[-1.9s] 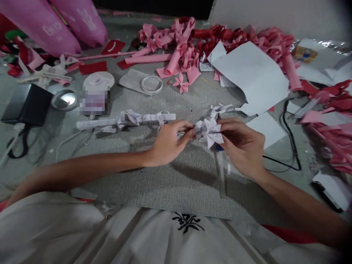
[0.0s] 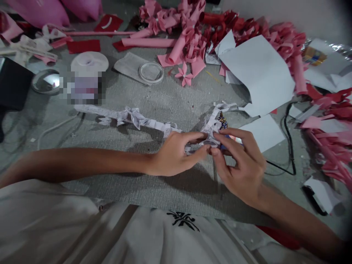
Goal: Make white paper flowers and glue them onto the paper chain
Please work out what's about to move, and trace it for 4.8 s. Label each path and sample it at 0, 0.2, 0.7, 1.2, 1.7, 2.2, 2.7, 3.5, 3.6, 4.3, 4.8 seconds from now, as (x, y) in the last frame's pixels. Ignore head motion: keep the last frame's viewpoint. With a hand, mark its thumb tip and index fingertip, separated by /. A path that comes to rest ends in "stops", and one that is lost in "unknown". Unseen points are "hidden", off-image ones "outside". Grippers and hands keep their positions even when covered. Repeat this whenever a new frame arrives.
white paper flower: (212, 136) (208, 139) (207, 140) (209, 146) (210, 142) (208, 141) (208, 142) (211, 140) (211, 141) (207, 139) (209, 164)
white paper chain with rolled handle: (170, 129) (168, 127) (168, 127) (171, 128) (174, 125) (177, 127) (174, 126) (169, 129) (169, 128) (174, 128) (178, 132)
left hand: (210, 146)/(209, 145) (203, 142)/(210, 142) (197, 144)/(209, 138) (198, 152)/(209, 144) (204, 144)/(210, 143) (209, 144)/(207, 143) (209, 148)/(208, 144) (210, 145)/(207, 139) (211, 145)/(207, 140) (203, 148)/(207, 137) (205, 161)/(211, 159)
right hand: (215, 149)/(211, 135) (212, 152)/(212, 135) (209, 152)/(214, 139) (206, 160)/(205, 165) (209, 156)/(218, 142) (215, 156)/(220, 149) (215, 150)/(234, 126) (215, 149)/(220, 155) (215, 150)/(219, 154) (210, 149)/(210, 150) (210, 162)/(208, 156)

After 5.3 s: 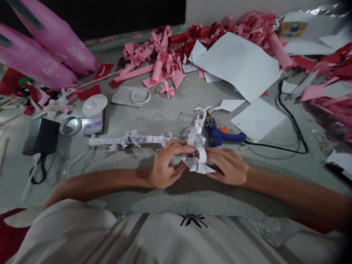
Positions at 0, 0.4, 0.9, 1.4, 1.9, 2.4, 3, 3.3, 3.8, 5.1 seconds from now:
white paper flower: (199, 166) (200, 164) (199, 154) (198, 157) (192, 157) (193, 156) (197, 142) (196, 134) (197, 137) (203, 150)
white paper chain with rolled handle: (165, 139) (165, 138) (161, 139) (162, 139) (164, 138) (165, 138) (162, 139) (155, 140) (158, 140) (163, 139)
left hand: (189, 159)/(195, 151) (190, 159)/(196, 148) (194, 161)/(198, 151) (194, 159)/(193, 156) (191, 157)/(191, 154) (191, 155)/(195, 153) (195, 156)/(194, 131) (190, 142)/(188, 125) (194, 151)/(187, 126) (193, 152)/(194, 154)
right hand: (202, 166)/(195, 158) (199, 161)/(196, 157) (201, 151)/(198, 151) (197, 155)/(196, 156) (202, 157)/(196, 154) (202, 155)/(199, 158) (206, 133)/(200, 133) (210, 139)/(201, 128) (206, 138)/(198, 133) (207, 153)/(202, 158)

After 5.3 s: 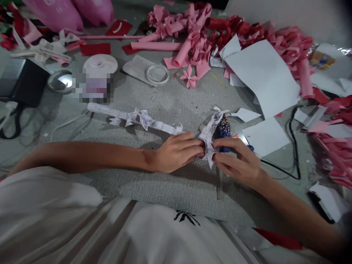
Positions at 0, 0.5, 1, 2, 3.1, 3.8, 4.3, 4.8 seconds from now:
white paper flower: (210, 153) (210, 159) (206, 167) (213, 136) (191, 126) stops
white paper chain with rolled handle: (177, 129) (177, 130) (178, 132) (190, 134) (174, 117) (170, 113) stops
white paper flower: hidden hidden hidden hidden hidden (250, 105) (210, 153) (205, 160)
large white paper sheet: (264, 76) (264, 76) (264, 76) (264, 76) (297, 47) (300, 77) stops
left hand: (203, 154)/(203, 155) (206, 161)/(205, 159) (202, 162)/(205, 163) (207, 138)/(208, 125) (161, 119)/(180, 100) (197, 135)/(208, 110) (208, 167)/(217, 147) (204, 166)/(207, 157)
right hand: (216, 157)/(211, 160) (218, 160)/(211, 165) (211, 167)/(209, 170) (237, 142)/(222, 137) (274, 94)/(279, 92) (259, 110)/(251, 118) (224, 165)/(217, 157) (215, 162)/(210, 160)

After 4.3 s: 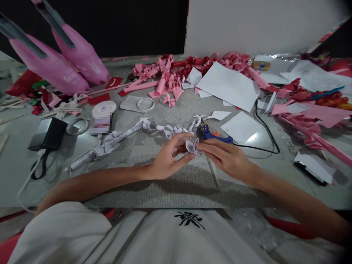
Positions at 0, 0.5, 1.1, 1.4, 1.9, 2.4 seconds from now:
white paper flower: (192, 147) (192, 156) (195, 157) (194, 156) (192, 157) (190, 149)
left hand: (194, 158)/(195, 141) (194, 160)/(194, 152) (197, 165)/(197, 147) (195, 161)/(197, 150) (195, 163)/(197, 151) (193, 155)/(189, 145)
right hand: (205, 153)/(196, 147) (200, 154)/(196, 154) (201, 153)/(200, 152) (200, 153)/(197, 152) (201, 155)/(197, 155) (206, 149)/(202, 145)

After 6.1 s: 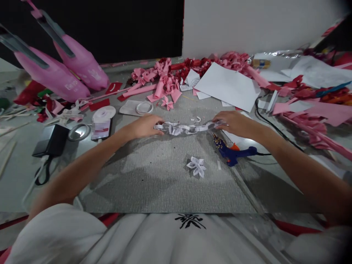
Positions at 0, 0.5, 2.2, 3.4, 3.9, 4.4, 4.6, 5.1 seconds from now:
white paper flower: (196, 166) (196, 166) (201, 167) (189, 145) stops
blue hot glue gun: (231, 153) (231, 153) hidden (225, 148) stops
left hand: (164, 133)/(165, 127) (156, 123)/(156, 120) (205, 177)/(201, 162) (190, 150)/(182, 143) (188, 149)/(183, 142) (188, 150)/(188, 136) (189, 150)/(186, 142) (190, 150)/(186, 143)

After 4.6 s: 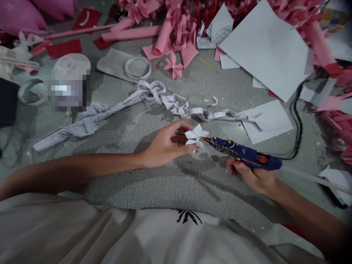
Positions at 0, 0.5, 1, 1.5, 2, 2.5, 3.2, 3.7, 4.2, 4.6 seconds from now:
blue hot glue gun: (242, 153) (242, 152) (241, 155) (245, 153) (244, 158) (237, 160) (236, 162) (241, 162) (239, 161) (242, 163)
right hand: (231, 163)/(233, 173) (230, 161)/(235, 174) (228, 164)/(231, 170) (231, 163)/(235, 169) (231, 166)/(235, 169) (227, 166)/(229, 166) (227, 167)/(228, 165) (229, 168)/(226, 160) (227, 167)/(232, 168) (231, 168)/(235, 167)

